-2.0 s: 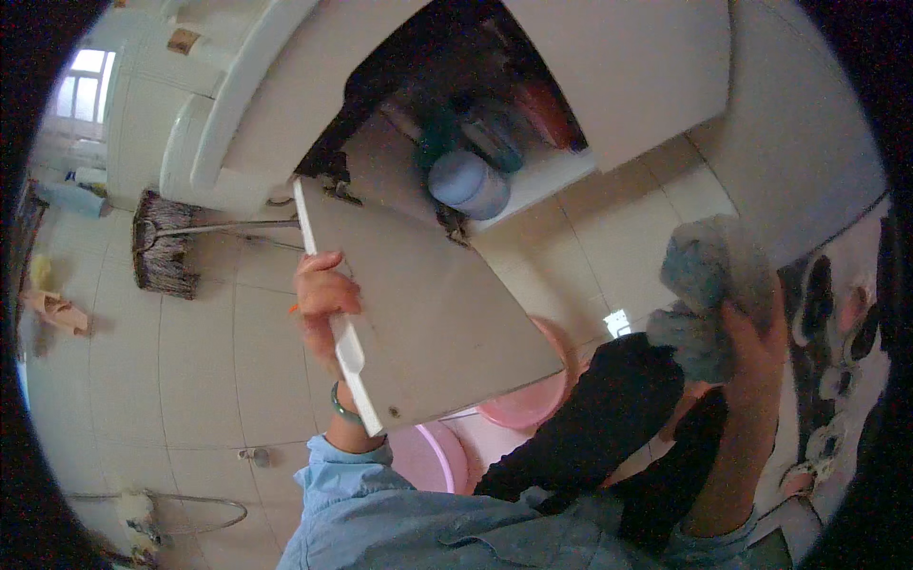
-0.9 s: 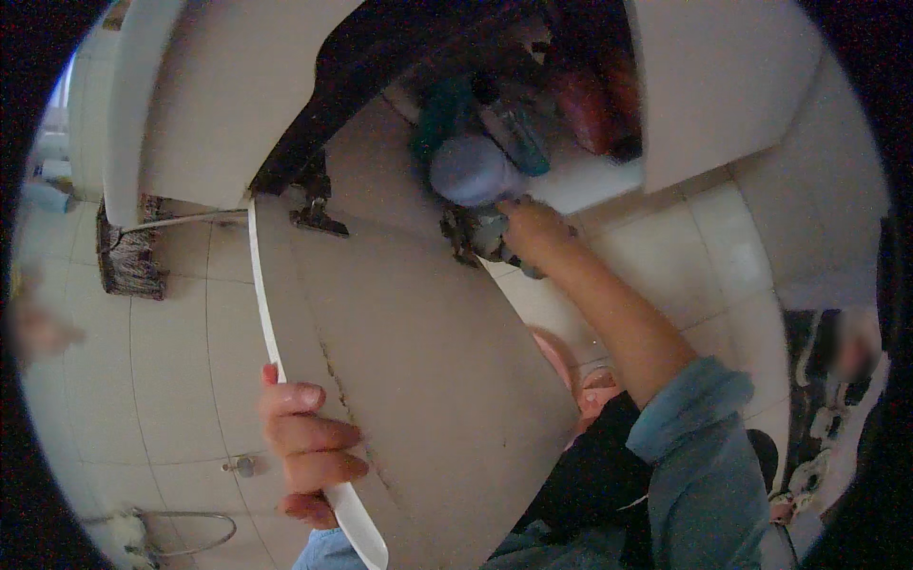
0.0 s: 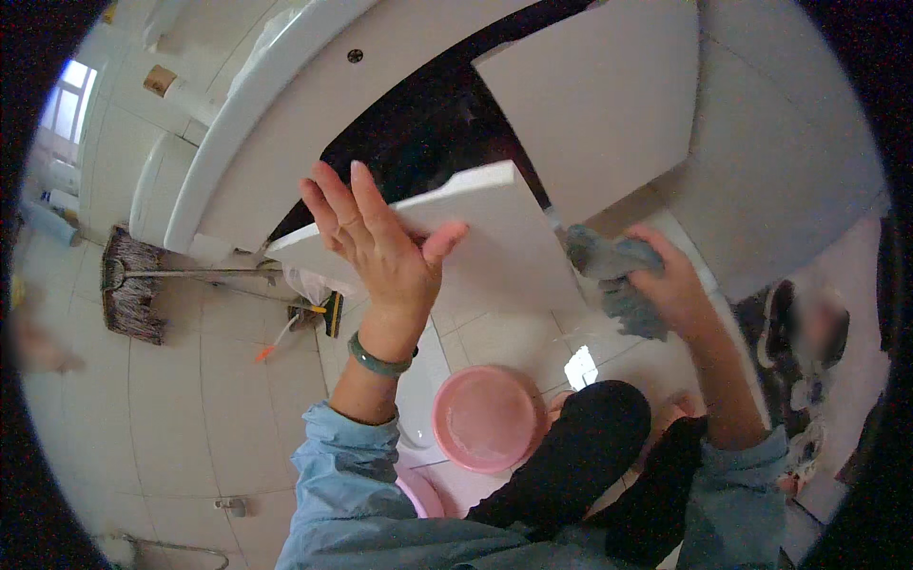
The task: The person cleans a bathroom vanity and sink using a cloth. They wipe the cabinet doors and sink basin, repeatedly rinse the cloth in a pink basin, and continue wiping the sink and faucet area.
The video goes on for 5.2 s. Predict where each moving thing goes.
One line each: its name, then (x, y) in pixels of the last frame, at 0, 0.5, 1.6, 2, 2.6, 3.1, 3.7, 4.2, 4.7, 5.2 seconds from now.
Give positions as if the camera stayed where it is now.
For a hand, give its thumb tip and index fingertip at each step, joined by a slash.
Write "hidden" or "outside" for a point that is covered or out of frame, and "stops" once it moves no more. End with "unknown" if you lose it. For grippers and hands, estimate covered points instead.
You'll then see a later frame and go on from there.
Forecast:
grey-blue cleaning cloth: (621, 274) (622, 300) (650, 298) (580, 282) (513, 204) (579, 274) (472, 196) (435, 189) (504, 203) (572, 247)
white cabinet door: (464, 249) (448, 207) (430, 221) (432, 220) (429, 220) (457, 211) (441, 220) (428, 225) (436, 218) (436, 218)
left hand: (475, 225)/(361, 159) (453, 126)/(359, 98) (330, 227)/(285, 230) (327, 228)/(296, 235) (333, 220)/(298, 232) (351, 211)/(308, 211) (350, 213)/(315, 214) (338, 217)/(315, 208) (428, 392)/(445, 379) (437, 396)/(452, 387)
right hand: (636, 277)/(630, 239) (637, 290)/(629, 249) (662, 276)/(660, 241) (566, 234)/(569, 196) (496, 158)/(509, 128) (570, 230)/(576, 204) (469, 143)/(474, 100) (417, 129)/(405, 92) (487, 138)/(483, 97) (562, 181)/(570, 146)

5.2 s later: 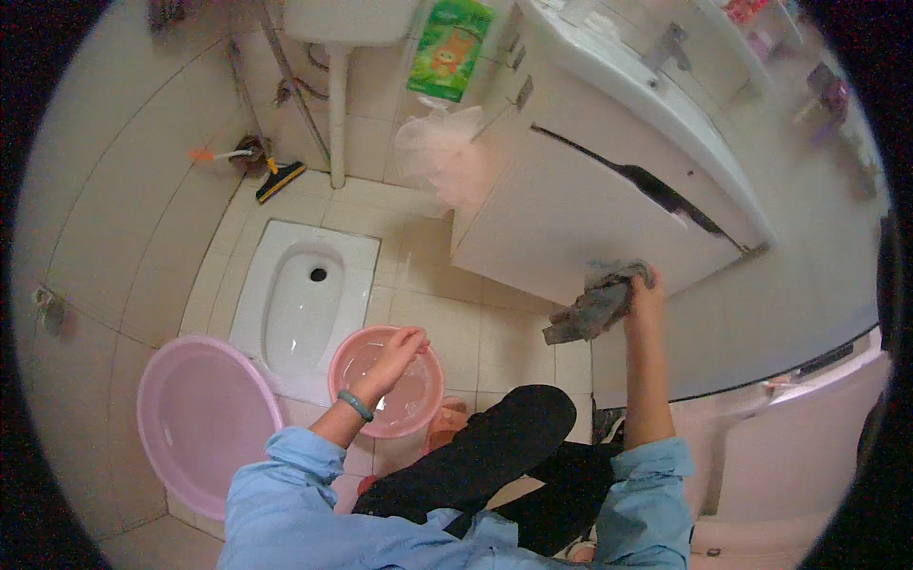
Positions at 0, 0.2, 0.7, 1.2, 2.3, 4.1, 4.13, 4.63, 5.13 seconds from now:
grey-blue cleaning cloth: (601, 301) (610, 263) (541, 240) (606, 240) (570, 262) (545, 282) (542, 278) (592, 255) (582, 272)
white cabinet door: (549, 221) (549, 221) (543, 217) (555, 219) (561, 208) (573, 231) (572, 229) (559, 213) (560, 217)
left hand: (420, 333)/(424, 333) (449, 281)/(444, 268) (551, 191)/(572, 165) (572, 203)/(599, 187) (587, 198)/(616, 177) (592, 199)/(625, 183) (589, 196)/(622, 181) (577, 183)/(606, 162) (573, 182)/(607, 165)
right hand: (634, 271)/(643, 260) (635, 240)/(652, 227) (546, 252)/(552, 234) (607, 246)/(629, 226) (572, 262)/(593, 250) (543, 282)/(566, 278) (542, 281)/(565, 277) (568, 238)/(610, 240) (593, 271)/(597, 276)

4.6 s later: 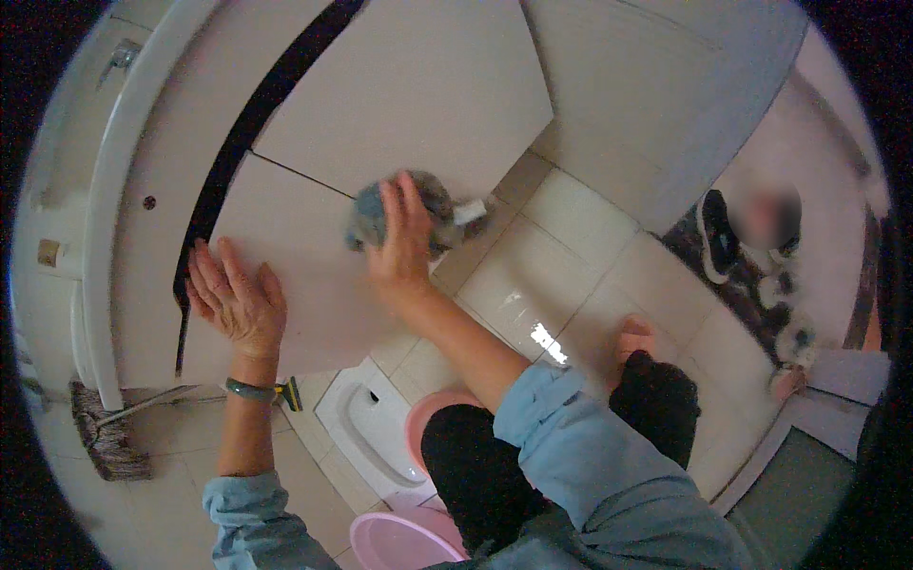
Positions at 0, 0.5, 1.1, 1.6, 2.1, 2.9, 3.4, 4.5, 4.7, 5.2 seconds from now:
grey-blue cleaning cloth: (407, 214) (462, 194) (516, 164) (493, 59) (506, 153) (652, 165) outside (429, 334) (392, 398) (388, 434)
white cabinet door: (307, 278) (320, 267) (327, 272) (326, 275) (319, 278) (293, 275) (293, 275) (296, 319) (303, 315) (292, 428)
left hand: (260, 261)/(220, 237) (265, 254)/(228, 228) (259, 261)/(223, 236) (261, 275)/(224, 250) (266, 265)/(234, 236) (482, 287)/(443, 247) (585, 285)/(567, 239) (398, 334)/(426, 315) (367, 401)/(387, 378) (365, 439)/(382, 422)
right hand: (370, 238)/(386, 184) (465, 181)/(486, 166) (516, 145)/(532, 135) (491, 45)/(525, 13) (502, 110)/(506, 70) (639, 182)/(630, 168) outside (318, 208)/(267, 176) (316, 199)/(284, 176) (365, 530)/(327, 505)

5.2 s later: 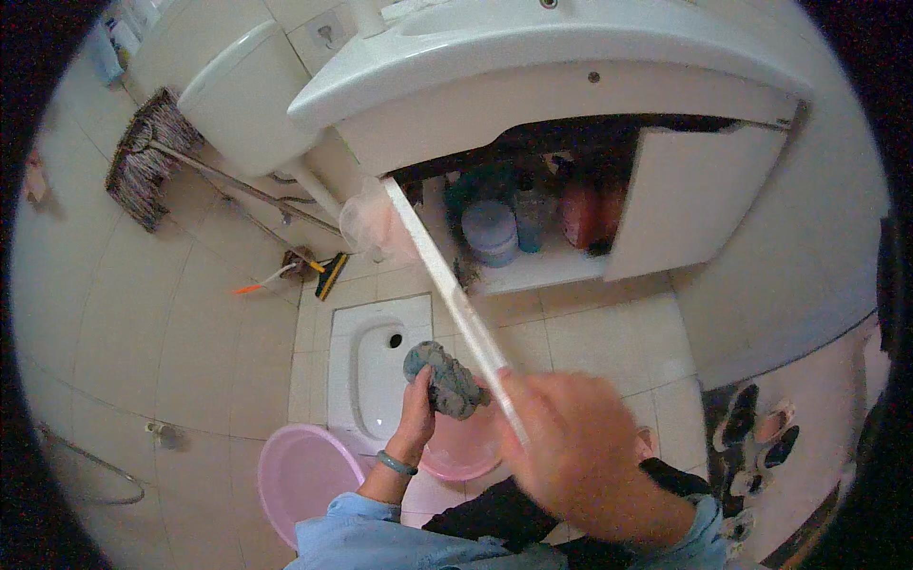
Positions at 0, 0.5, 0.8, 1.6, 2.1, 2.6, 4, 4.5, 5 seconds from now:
grey-blue cleaning cloth: (444, 378) hidden hidden hidden hidden (507, 352) (523, 313) (521, 310) (525, 297)
white cabinet door: (449, 306) (435, 339) (441, 346) (457, 349) (506, 338) (620, 267) (526, 236) (517, 230) (509, 213)
white cabinet door: (692, 197) (692, 197) (692, 197) (692, 197) (692, 197) (692, 197) (760, 251) (780, 264) (750, 254)
left hand: (425, 367)/(442, 366) (441, 357)/(461, 354) (451, 348)/(469, 344) (473, 338)/(487, 334) (484, 335)/(497, 331) (495, 324)/(510, 319) (505, 284)/(516, 289) (500, 280)/(507, 283) (504, 262)/(514, 271)
right hand: (506, 428)/(504, 384) (404, 496)/(417, 407) (406, 491)/(423, 421) (453, 468)/(468, 420) (518, 426)/(548, 370) (629, 291)/(666, 292) (783, 298)/(794, 282) (842, 322)/(842, 309) (800, 309)/(798, 279)

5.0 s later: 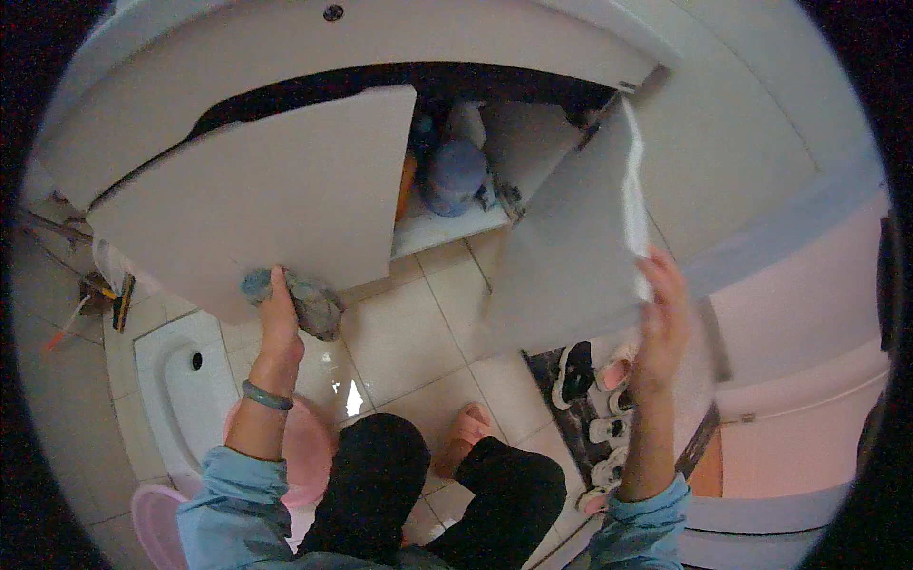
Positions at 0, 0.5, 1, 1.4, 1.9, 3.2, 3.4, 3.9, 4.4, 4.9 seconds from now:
grey-blue cleaning cloth: (302, 301) (310, 301) (307, 305) (301, 301) (310, 296) (261, 265) (225, 216) (254, 289) (281, 343) (534, 98)
white cabinet door: (271, 207) (289, 214) (291, 223) (280, 214) (285, 209) (280, 223) stops
white cabinet door: (571, 235) (475, 188) (507, 175) (501, 160) (507, 164) (498, 167) stops
left hand: (272, 264)/(287, 271) (289, 271)/(297, 277) (285, 276)/(296, 282) (284, 271)/(298, 277) (296, 268)/(301, 276) (155, 260)/(150, 246) (177, 215)/(159, 195) (170, 220)/(150, 195) (169, 230)/(162, 193) unknown
right hand: (644, 297)/(639, 263) (444, 139)/(483, 117) (449, 125)/(490, 101) (421, 155)/(451, 131) (394, 120)/(446, 121) (298, 255)/(273, 197) (258, 228)/(229, 198) (285, 287)/(247, 259) (288, 335)/(266, 322) (571, 90)/(610, 52)

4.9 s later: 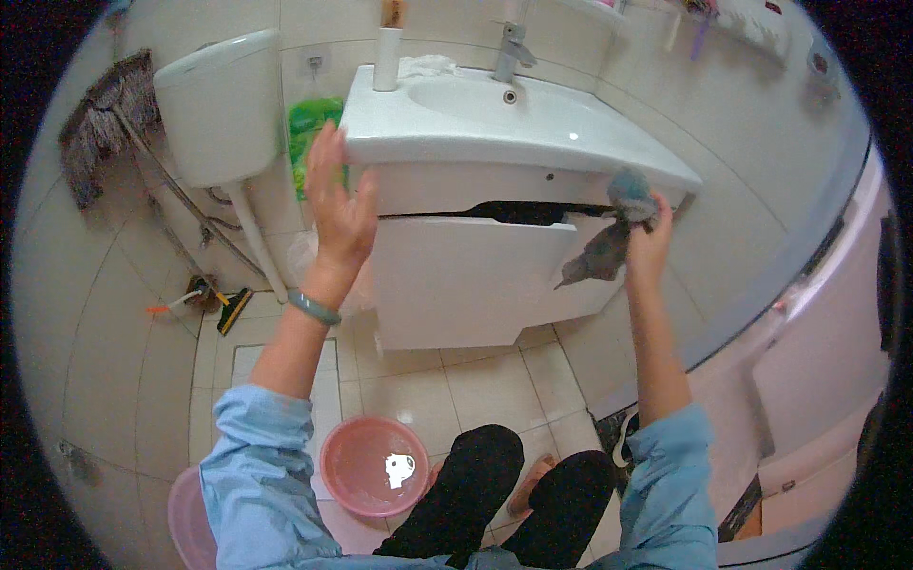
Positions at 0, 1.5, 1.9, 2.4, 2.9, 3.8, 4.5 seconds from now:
grey-blue cleaning cloth: (618, 224) (430, 149) (614, 159) (652, 206) (659, 215) (665, 219) (650, 226)
left hand: (370, 172)/(348, 136) (358, 143)/(371, 126) (330, 141)/(340, 127) (377, 123)/(369, 124) (382, 126)/(373, 128) (404, 146)/(397, 113) (440, 156)/(430, 127)
right hand: (636, 219)/(654, 196) (409, 173)/(398, 135) (613, 166)/(628, 142) (658, 195)/(673, 192) (646, 222)/(673, 221) (673, 194)/(682, 192) (655, 202)/(672, 196)

